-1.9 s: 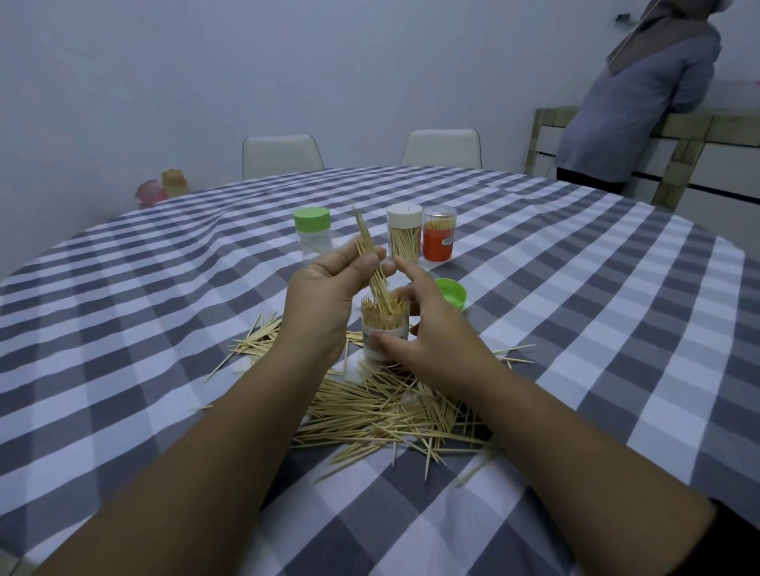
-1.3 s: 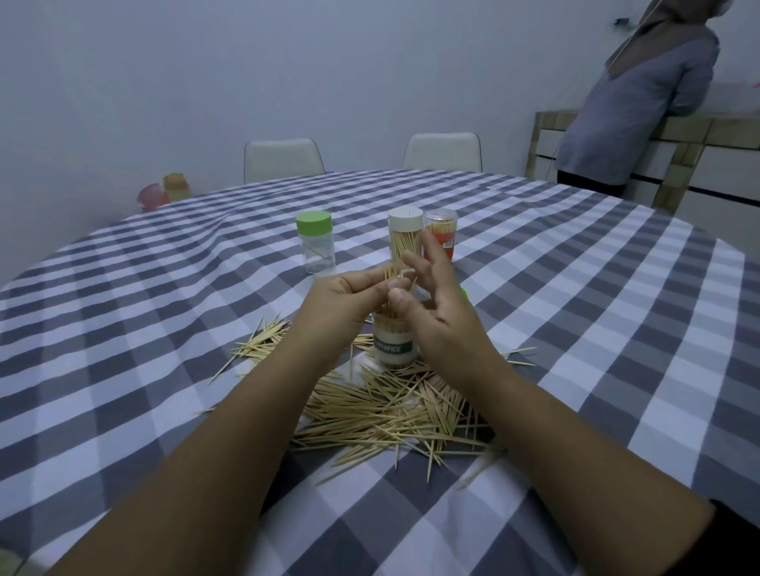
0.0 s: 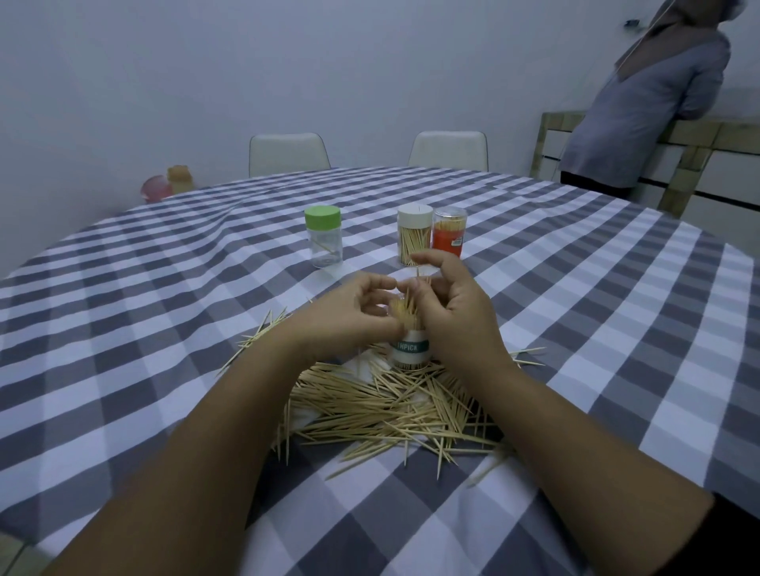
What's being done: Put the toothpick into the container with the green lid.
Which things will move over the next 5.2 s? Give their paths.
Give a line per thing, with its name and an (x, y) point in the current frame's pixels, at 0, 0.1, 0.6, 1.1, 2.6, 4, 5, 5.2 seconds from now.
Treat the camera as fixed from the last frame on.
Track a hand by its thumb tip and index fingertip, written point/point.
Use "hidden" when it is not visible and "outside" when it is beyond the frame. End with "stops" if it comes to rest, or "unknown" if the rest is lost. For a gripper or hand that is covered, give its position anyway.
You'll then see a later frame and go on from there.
clear labeled toothpick container: (408, 337) (408, 332) (399, 327) (406, 322) (407, 326) (408, 332) (395, 312) (384, 273)
green lid: (469, 293) (469, 293) (469, 293) (450, 300) (407, 291) (406, 293) (403, 287) (386, 249)
left hand: (412, 332)/(403, 287) (427, 344)/(407, 286) (415, 329)/(405, 293) (416, 329)/(419, 273) (418, 343)/(392, 273) (419, 357)/(415, 326) (419, 327)/(402, 304) (384, 284)/(364, 218)
right hand: (413, 278)/(405, 259) (417, 276)/(401, 257) (397, 290)/(390, 255) (435, 311)/(441, 292) (400, 297)/(386, 266) (377, 307)/(408, 242) (383, 312)/(387, 240) (374, 272)/(372, 210)

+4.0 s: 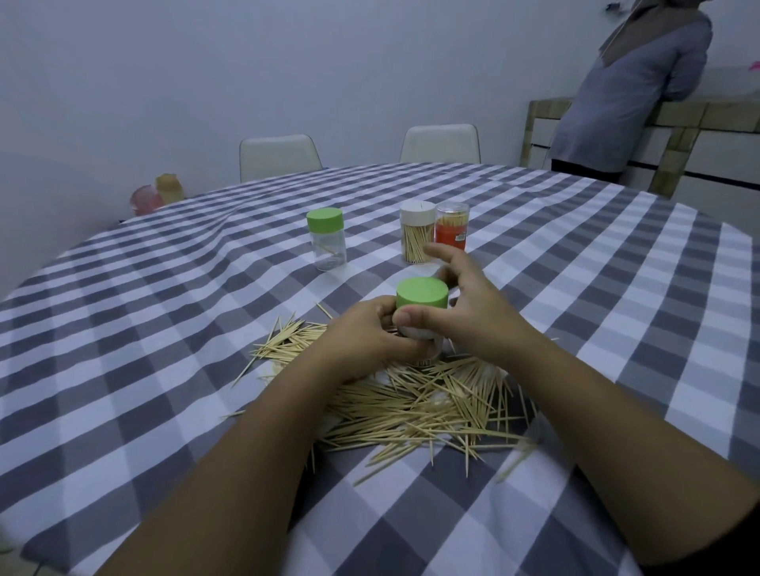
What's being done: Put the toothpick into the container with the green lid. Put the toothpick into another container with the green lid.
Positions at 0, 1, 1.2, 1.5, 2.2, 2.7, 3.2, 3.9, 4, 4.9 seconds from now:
clear labeled toothpick container: (422, 331) (406, 312) (393, 275) (376, 255) (378, 244) (384, 245) stops
green lid: (422, 293) (415, 288) (396, 252) (372, 231) (375, 218) (383, 217) stops
clear toothpick container: (328, 247) (328, 247) (328, 247) (328, 247) (345, 262) (400, 316) (414, 329) (425, 334) (423, 330) (408, 323)
green lid: (324, 220) (324, 220) (324, 220) (324, 220) (338, 228) (410, 287) (418, 301) (410, 303) (414, 295) (493, 298)
left hand: (435, 356)/(429, 325) (432, 326)/(413, 304) (393, 285)/(369, 219) (357, 251)/(280, 217) (368, 263)/(344, 247) (426, 320)/(424, 295) (432, 355)/(420, 310) (446, 351)/(430, 332) (449, 352)/(431, 330) (437, 345)/(408, 309)
right hand: (392, 309)/(416, 241) (396, 313)/(395, 241) (383, 274)/(377, 211) (364, 240)/(357, 198) (340, 224)/(362, 186) (393, 314)/(390, 248) (405, 324)/(405, 268) (418, 310)/(382, 289) (428, 305)/(376, 286) (438, 328)/(457, 319)

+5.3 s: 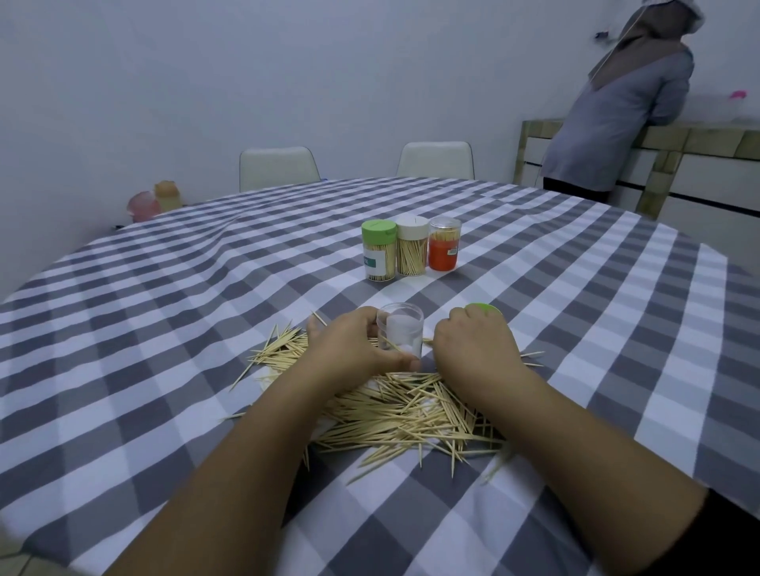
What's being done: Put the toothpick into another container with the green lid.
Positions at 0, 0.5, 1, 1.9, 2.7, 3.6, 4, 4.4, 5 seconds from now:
small bunch of toothpicks: hidden (439, 308) (426, 280) hidden hidden hidden hidden hidden hidden
bunch of toothpicks: hidden hidden hidden hidden (459, 381) (417, 254) (397, 336) hidden hidden
left hand: (425, 353)/(399, 324) (425, 351)/(398, 320) (427, 351)/(403, 321) (430, 354)/(399, 323) (423, 348)/(393, 314) stops
right hand: (442, 337)/(442, 325) (449, 319)/(441, 318) (431, 263)/(418, 267) (534, 407)/(448, 362) (477, 385)/(466, 391) (408, 264)/(393, 267) (410, 292)/(401, 291) (480, 392)/(416, 356) (461, 366)/(438, 358)

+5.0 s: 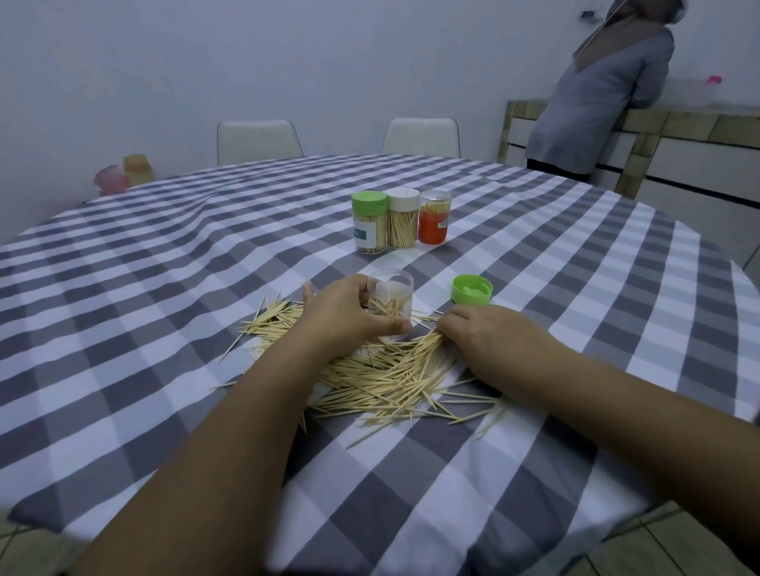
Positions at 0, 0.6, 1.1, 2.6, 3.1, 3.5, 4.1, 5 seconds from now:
bunch of toothpicks: (439, 337) (435, 217) (405, 261) hidden hidden hidden hidden hidden
bunch of toothpicks: hidden hidden hidden hidden (418, 340) (448, 264) (396, 256) hidden
left hand: (415, 314)/(386, 282) (412, 314)/(386, 288) (413, 313)/(387, 292) (407, 312)/(382, 291) (409, 311)/(380, 287) (409, 310)/(379, 284) (408, 313)/(382, 293) (409, 312)/(385, 250)
right hand: (453, 333)/(430, 327) (429, 230)/(415, 230) (400, 258)/(386, 255) (409, 350)/(378, 322) (420, 327)/(404, 327) (438, 267)/(427, 270) (386, 246)/(373, 253) (426, 266)/(411, 248)

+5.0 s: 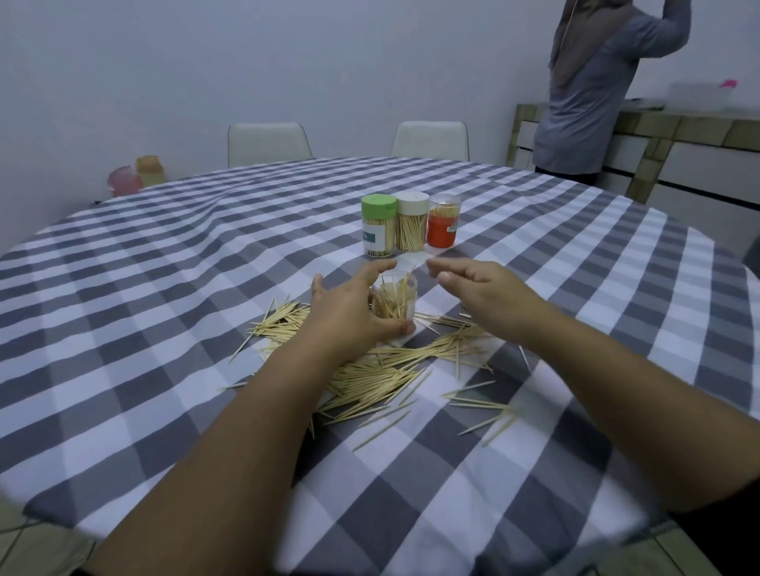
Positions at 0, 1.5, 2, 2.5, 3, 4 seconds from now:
clear toothpick container: (393, 302) (394, 302) (392, 301) (391, 301) (389, 300) (413, 308)
bunch of toothpicks: hidden hidden (446, 338) (454, 264) (407, 260) hidden
left hand: (418, 316)/(395, 254) (417, 316)/(394, 256) (416, 316)/(392, 254) (416, 317)/(392, 255) (416, 314)/(376, 251) (407, 424)/(403, 332)
right hand: (436, 271)/(421, 253) (454, 343)/(419, 320) (448, 335)/(431, 329) (448, 253)/(434, 263) (401, 251)/(387, 254) (395, 307)/(414, 253)

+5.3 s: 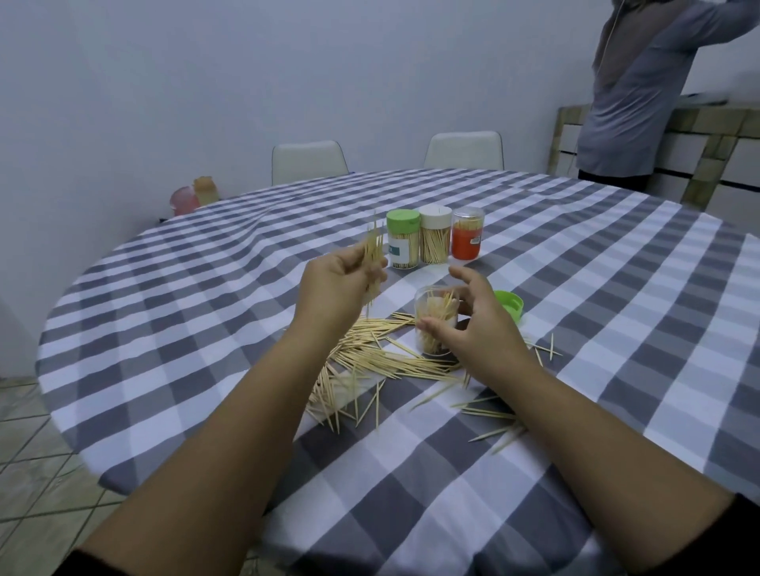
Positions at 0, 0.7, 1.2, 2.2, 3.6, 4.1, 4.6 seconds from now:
bunch of toothpicks: (374, 252) (418, 279) (429, 307) hidden hidden hidden hidden
bunch of toothpicks: hidden hidden hidden (363, 329) (371, 237) (414, 263) (420, 288)
left hand: (378, 262)/(384, 243) (426, 278)/(433, 265) (428, 274)/(437, 272) (358, 341)/(367, 298) (375, 234)/(377, 215) (415, 253)/(426, 239) (426, 275)/(428, 260)
right hand: (417, 319)/(444, 262) (412, 321)/(441, 261) (411, 322)/(437, 262) stops

